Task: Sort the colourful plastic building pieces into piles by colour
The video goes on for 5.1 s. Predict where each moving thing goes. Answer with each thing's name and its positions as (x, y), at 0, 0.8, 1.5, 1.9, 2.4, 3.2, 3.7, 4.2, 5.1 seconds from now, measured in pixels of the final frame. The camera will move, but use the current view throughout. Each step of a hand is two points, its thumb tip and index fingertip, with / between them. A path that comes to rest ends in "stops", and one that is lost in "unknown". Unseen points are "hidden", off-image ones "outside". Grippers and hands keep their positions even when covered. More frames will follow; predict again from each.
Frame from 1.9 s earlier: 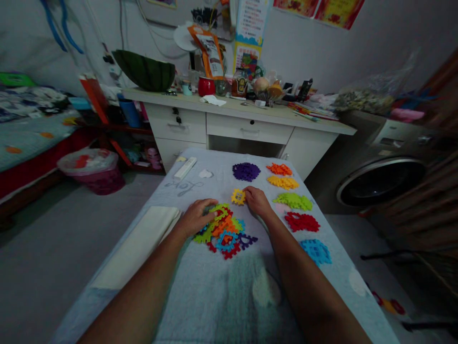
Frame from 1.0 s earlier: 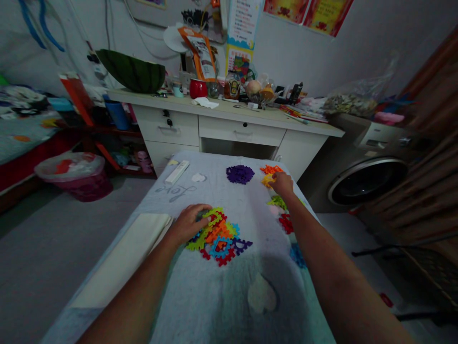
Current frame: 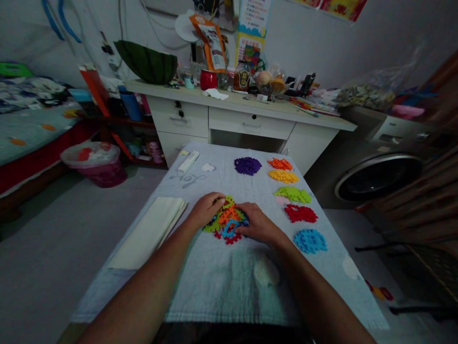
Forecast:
blue open-frame building piece: (230, 228) (240, 206) (266, 203) (317, 224) (324, 236) (320, 235) (323, 234) hidden hidden
purple plastic building piece: (251, 226) (251, 226) (251, 226) (251, 226) (251, 226) (251, 226) (251, 226) (253, 224) (251, 166)
left hand: (224, 200)/(227, 200) (227, 234)/(228, 199) (233, 237)/(236, 205) (239, 226)/(237, 203) (228, 204)/(227, 197) (228, 206)/(226, 200) (228, 206)/(226, 200) (229, 207)/(227, 199) (224, 200)/(224, 197)
right hand: (236, 231)/(234, 207) (239, 214)/(241, 198) (271, 205)/(273, 203) (328, 232)/(326, 228) (330, 243)/(324, 235) (322, 239)/(316, 233) (318, 232)/(315, 228) (250, 233)/(248, 221) (252, 163)/(257, 162)

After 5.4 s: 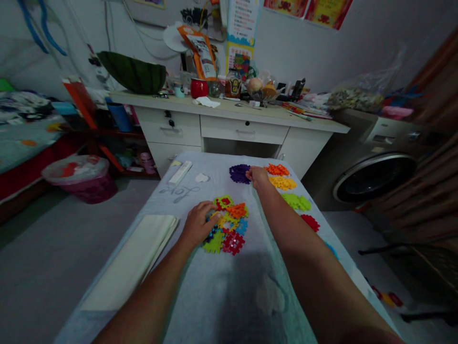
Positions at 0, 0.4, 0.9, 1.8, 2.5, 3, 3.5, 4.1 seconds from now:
orange plastic building piece: (238, 210) (238, 210) (238, 207) (249, 185) (273, 168) (274, 168) hidden hidden
right hand: (247, 169)/(251, 166) (244, 197)/(243, 194) (241, 214)/(238, 206) (251, 191)/(255, 191) (279, 168)/(277, 168) (278, 167)/(277, 167) (250, 190)/(247, 190) (239, 219)/(237, 207)

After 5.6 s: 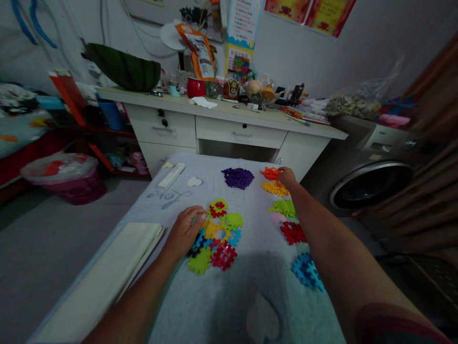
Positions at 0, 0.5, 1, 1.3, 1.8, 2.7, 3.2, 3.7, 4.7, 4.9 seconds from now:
green open-frame building piece: (219, 206) (219, 206) (219, 207) (234, 202) (299, 198) hidden hidden hidden hidden hidden
green plastic building piece: (234, 220) (234, 220) (234, 220) (234, 220) (234, 220) (234, 220) (234, 218) (274, 207) hidden hidden
left hand: (204, 216)/(207, 215) (202, 217)/(203, 213) (209, 228)/(203, 220) (215, 236)/(210, 223) (214, 235)/(211, 224) (214, 233)/(211, 224) (210, 228)/(210, 223) (209, 225)/(209, 222) (204, 221)/(205, 218) (206, 222)/(207, 219)
right hand: (280, 176)/(277, 171) (251, 190)/(248, 187) (217, 212)/(221, 205) (238, 204)/(236, 210) (304, 196)/(300, 203) (277, 214)/(273, 210) (244, 227)/(238, 221) (283, 207)/(280, 201) (253, 218)/(250, 211) (233, 229)/(232, 216)

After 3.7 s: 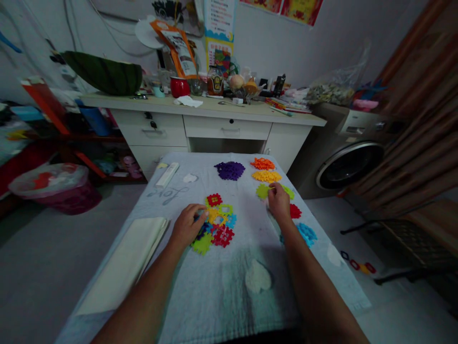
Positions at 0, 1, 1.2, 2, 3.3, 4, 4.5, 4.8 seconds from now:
green ring-shaped building piece: (225, 209) (225, 209) (227, 209) (257, 193) hidden hidden hidden hidden
yellow ring-shaped building piece: (218, 219) (218, 219) (218, 219) (218, 219) (218, 219) (221, 220) (223, 212) (234, 205)
left hand: (207, 212)/(207, 210) (203, 209)/(203, 208) (204, 210)/(205, 208) (205, 212)/(205, 211) (204, 213)/(204, 211) (199, 207)/(203, 210) stops
right hand: (270, 191)/(268, 186) (245, 203)/(242, 198) (228, 214)/(227, 203) (264, 189)/(261, 189) (229, 212)/(230, 212) (228, 228)/(218, 217) (231, 212)/(227, 212) (241, 203)/(237, 199)

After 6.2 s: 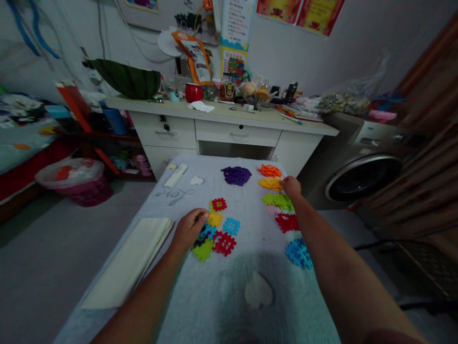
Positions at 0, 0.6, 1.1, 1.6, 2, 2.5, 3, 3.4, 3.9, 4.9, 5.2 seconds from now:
red square building piece: (219, 204) (219, 204) (220, 206) (220, 208) (224, 207) (276, 210) (295, 221) (293, 222) (287, 221) hidden hidden
blue square building piece: (231, 226) (231, 226) (231, 226) (231, 226) (231, 226) (231, 226) (231, 226) (231, 226) (231, 226) (237, 223) (272, 225)
right hand: (281, 182)/(282, 183) (234, 208)/(231, 204) (226, 216)/(222, 209) (220, 214)/(226, 199) (225, 214)/(228, 201) (279, 216)/(277, 210) (292, 223)/(294, 219) (290, 222)/(291, 217) (291, 222)/(285, 222) (241, 232)/(238, 218) (278, 235)/(273, 224)

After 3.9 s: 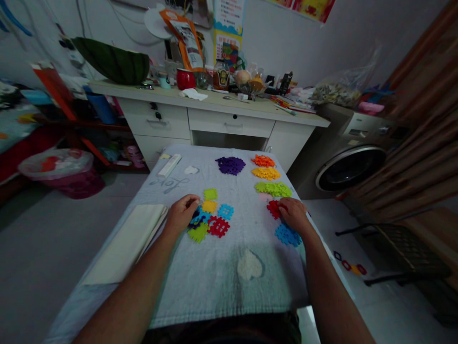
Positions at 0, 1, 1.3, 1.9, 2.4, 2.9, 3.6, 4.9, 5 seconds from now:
blue square building piece: (225, 212) (231, 208) (263, 210) (300, 229) (298, 226) hidden hidden hidden hidden
red plastic building piece: (218, 226) (218, 226) (218, 226) (218, 226) (218, 226) (216, 227) (224, 221) (284, 207) (288, 207)
right hand: (281, 207)/(276, 207) (235, 216)/(232, 204) (269, 218)/(264, 208) (299, 234)/(299, 221) (291, 223)/(295, 212) (215, 240)/(214, 221) (226, 226)/(221, 219) (289, 207)/(283, 204) (292, 208)/(286, 205)

